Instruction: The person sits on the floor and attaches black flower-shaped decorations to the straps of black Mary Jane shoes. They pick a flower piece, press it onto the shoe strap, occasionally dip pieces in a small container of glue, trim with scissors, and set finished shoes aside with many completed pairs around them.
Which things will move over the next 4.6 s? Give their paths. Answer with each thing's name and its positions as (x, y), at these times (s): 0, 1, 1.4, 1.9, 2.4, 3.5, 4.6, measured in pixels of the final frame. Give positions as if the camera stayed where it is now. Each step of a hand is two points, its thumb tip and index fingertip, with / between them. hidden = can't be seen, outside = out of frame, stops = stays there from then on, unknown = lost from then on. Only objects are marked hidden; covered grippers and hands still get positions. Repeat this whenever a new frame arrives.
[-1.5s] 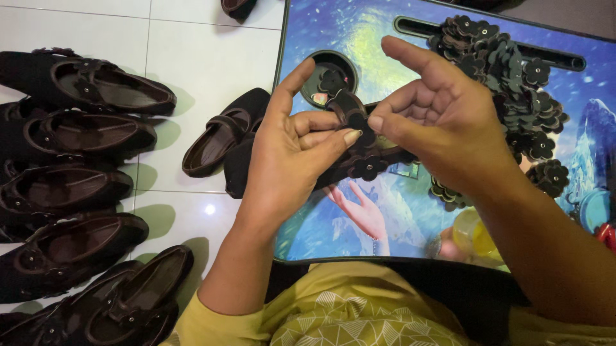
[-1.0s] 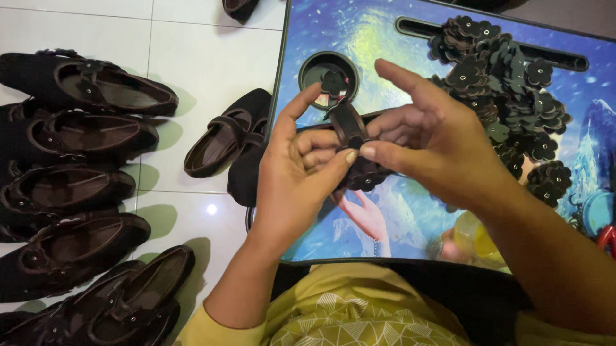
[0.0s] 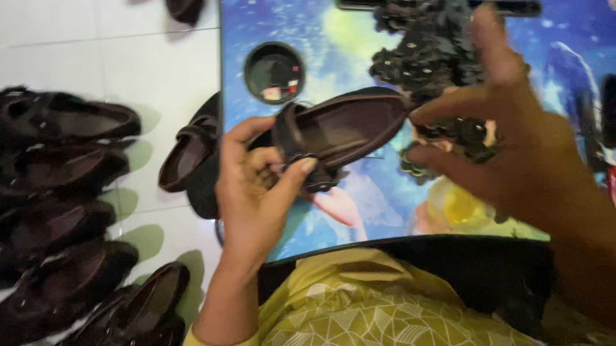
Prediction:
black flower decoration: (303, 165) (298, 177) stops
black flower decoration: hidden (483, 140) (419, 227) (407, 243) (416, 226) (435, 238) (436, 256)
left hand: (308, 165)/(269, 121) (261, 192)/(203, 165) (405, 234)/(401, 205) (402, 247)/(398, 220) (405, 236)/(401, 201) (417, 240)/(399, 183) (416, 249)/(403, 189)
right hand: (415, 165)/(459, 37) (479, 156)/(505, 75) (437, 261)/(471, 223) (447, 248)/(474, 211) (460, 258)/(492, 241) (455, 264)/(443, 244) (453, 254)/(470, 245)

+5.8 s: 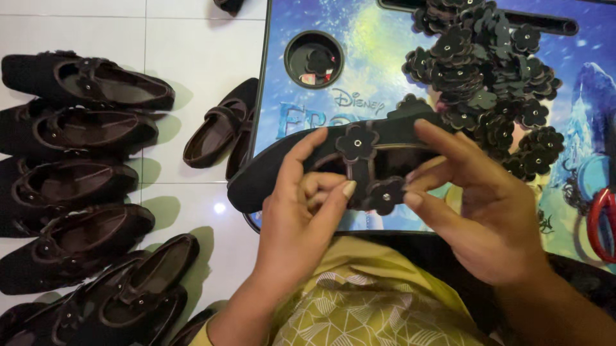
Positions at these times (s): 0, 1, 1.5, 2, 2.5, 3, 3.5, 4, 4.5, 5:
black Mary Jane shoe with flowers: (337, 161) (339, 162) (339, 162) (340, 165) (342, 150) (340, 151) (339, 143) (340, 137) stops
black flower decoration: (357, 143) (359, 151) (360, 153) (363, 159) (349, 121) (351, 127) (345, 109) (330, 107) stops
black flower decoration: (386, 196) (366, 195) (363, 195) (363, 200) (354, 161) (352, 166) (345, 137) (335, 152) stops
left hand: (345, 188)/(318, 135) (356, 197)/(323, 137) (353, 197)/(323, 139) (357, 197)/(329, 147) (345, 157)/(324, 120) (351, 164)/(327, 116) (346, 141)/(326, 101) (318, 140)/(275, 80) (333, 182)/(267, 108) (352, 185)/(274, 100)
right hand: (411, 206)/(422, 131) (384, 200)/(401, 134) (374, 208)/(394, 135) (373, 212)/(405, 126) (351, 231)/(406, 124) (341, 205)/(376, 118) (343, 214)/(399, 108) (380, 192)/(457, 129) (495, 176)/(602, 159) (515, 181)/(557, 168)

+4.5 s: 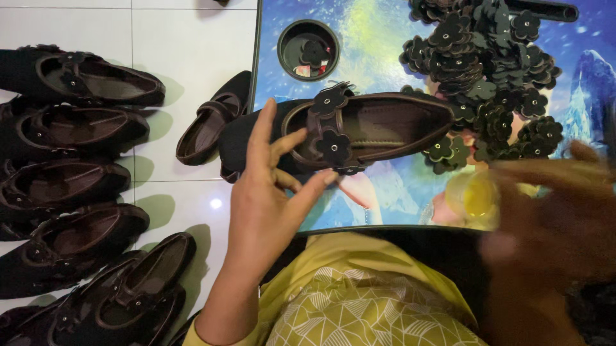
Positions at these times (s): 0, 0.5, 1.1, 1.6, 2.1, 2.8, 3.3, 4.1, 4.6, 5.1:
black Mary Jane shoe with flowers: (337, 133) (338, 131) (336, 129) (305, 148) (301, 145) (306, 128) (266, 152) (17, 216) (132, 181) (132, 181)
black Mary Jane shoe with brown trim: (224, 145) (224, 145) (224, 145) (224, 145) (224, 145) (224, 145) (224, 145) (224, 145) (224, 145) (228, 124)
black flower decoration: (333, 148) (332, 149) (324, 149) (303, 136) hidden hidden hidden hidden hidden hidden
left hand: (331, 178)/(263, 102) (351, 181)/(269, 94) (347, 172)/(257, 94) (302, 138)/(230, 26) (306, 156)/(267, 86) (225, 117)/(218, 86) (146, 129)/(172, 108) outside (18, 198)/outside (225, 130)/(212, 114)
right hand: (495, 168)/(604, 150) (515, 172)/(557, 159) (324, 136)/(385, 33) (368, 195)/(452, 86) (316, 147)/(344, 80) (312, 260)/(314, 170) (310, 274)/(283, 266) (274, 228)/(248, 182) (285, 223)/(265, 174) (355, 237)/(388, 183)

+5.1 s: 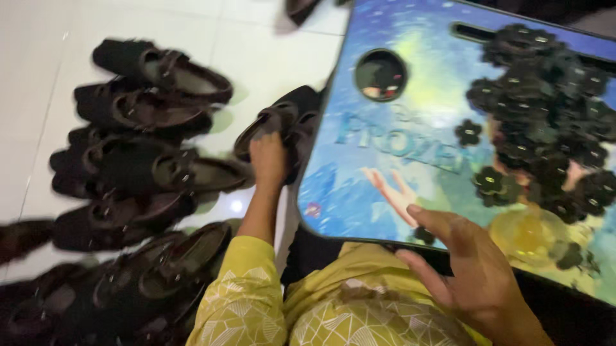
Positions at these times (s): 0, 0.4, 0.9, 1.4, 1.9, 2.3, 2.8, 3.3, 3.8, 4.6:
black Mary Jane shoe with brown trim: (274, 120) (266, 96) outside (397, 63) (387, 71) stops
black Mary Jane shoe with brown trim: (304, 135) (302, 106) (350, 35) (464, 112) (442, 114) stops
black flower decoration: hidden hidden hidden hidden hidden hidden (572, 168) (599, 177) outside (543, 182)
small clear cup of yellow glue: (528, 237) (528, 237) (528, 237) (528, 237) (528, 237) (528, 237) (528, 237) (528, 237) (528, 237) (567, 212)
left hand: (286, 139)/(278, 123) (284, 108)/(278, 104) (298, 59)/(297, 45) (441, 108)/(446, 68) (557, 184)/(584, 161) (575, 154)/(590, 129) (570, 151)/(568, 150) (581, 161)/(578, 139) (600, 179)/(600, 167) (534, 181)/(535, 171)
right hand: (406, 257)/(460, 210) (478, 267)/(556, 241) (458, 274)/(472, 247) (514, 269)/(581, 240) (612, 257)/outside outside outside outside outside (550, 230)/(615, 193)

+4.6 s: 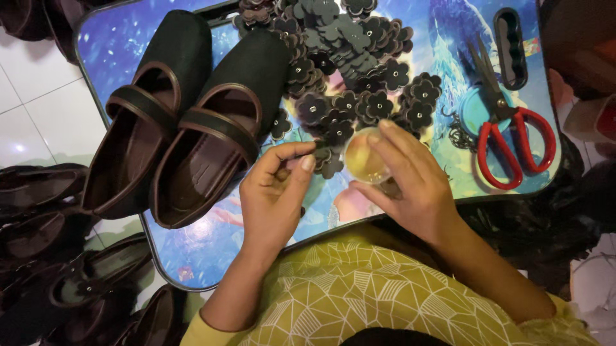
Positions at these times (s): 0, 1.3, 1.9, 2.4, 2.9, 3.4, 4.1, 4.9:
black flower decoration: (321, 156) (325, 158) (333, 163) (353, 176) (354, 182) (349, 181) (323, 198) (195, 210)
left hand: (310, 161)/(312, 147) (316, 166)/(308, 134) (318, 173)/(312, 132) (334, 182)/(324, 133) (333, 186)/(310, 130) (327, 183)/(302, 129) (302, 192)/(286, 141) (176, 188)/(206, 196)
right hand: (354, 187)/(372, 138) (366, 212)/(388, 174) (370, 222)/(386, 189) (376, 187)/(359, 172) (378, 191)/(357, 177) (382, 206)/(358, 191) (346, 194)/(345, 186) (242, 195)/(195, 108)

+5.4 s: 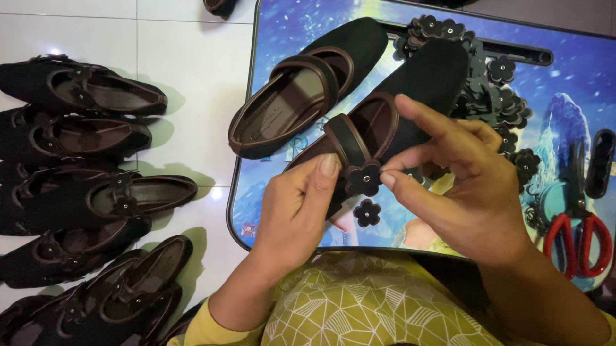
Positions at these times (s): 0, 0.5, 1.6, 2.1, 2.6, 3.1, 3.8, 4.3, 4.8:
black Mary Jane shoe with brown trim: (375, 130) (372, 134) (359, 139) (362, 140) (363, 138) (372, 145) stops
black flower decoration: (365, 178) (364, 176) hidden hidden hidden (382, 178) stops
black flower decoration: hidden hidden hidden (506, 169) (505, 156) (451, 206) (436, 202) (440, 202) (470, 222)
left hand: (332, 157)/(336, 189) (370, 183)/(359, 179) (380, 174)/(366, 173) (385, 169)/(366, 182) (384, 170)/(365, 179) (444, 212)/(441, 193) (428, 206)/(431, 191) (430, 207)/(434, 189) (453, 227)/(462, 191)
right hand: (385, 181)/(403, 102) (385, 182)/(398, 105) (538, 209)/outside (478, 169)/(527, 105) (488, 155)/(544, 90) (447, 237)/(472, 212) (445, 227)/(474, 204) (451, 242)/(484, 233) (492, 250)/(493, 234)

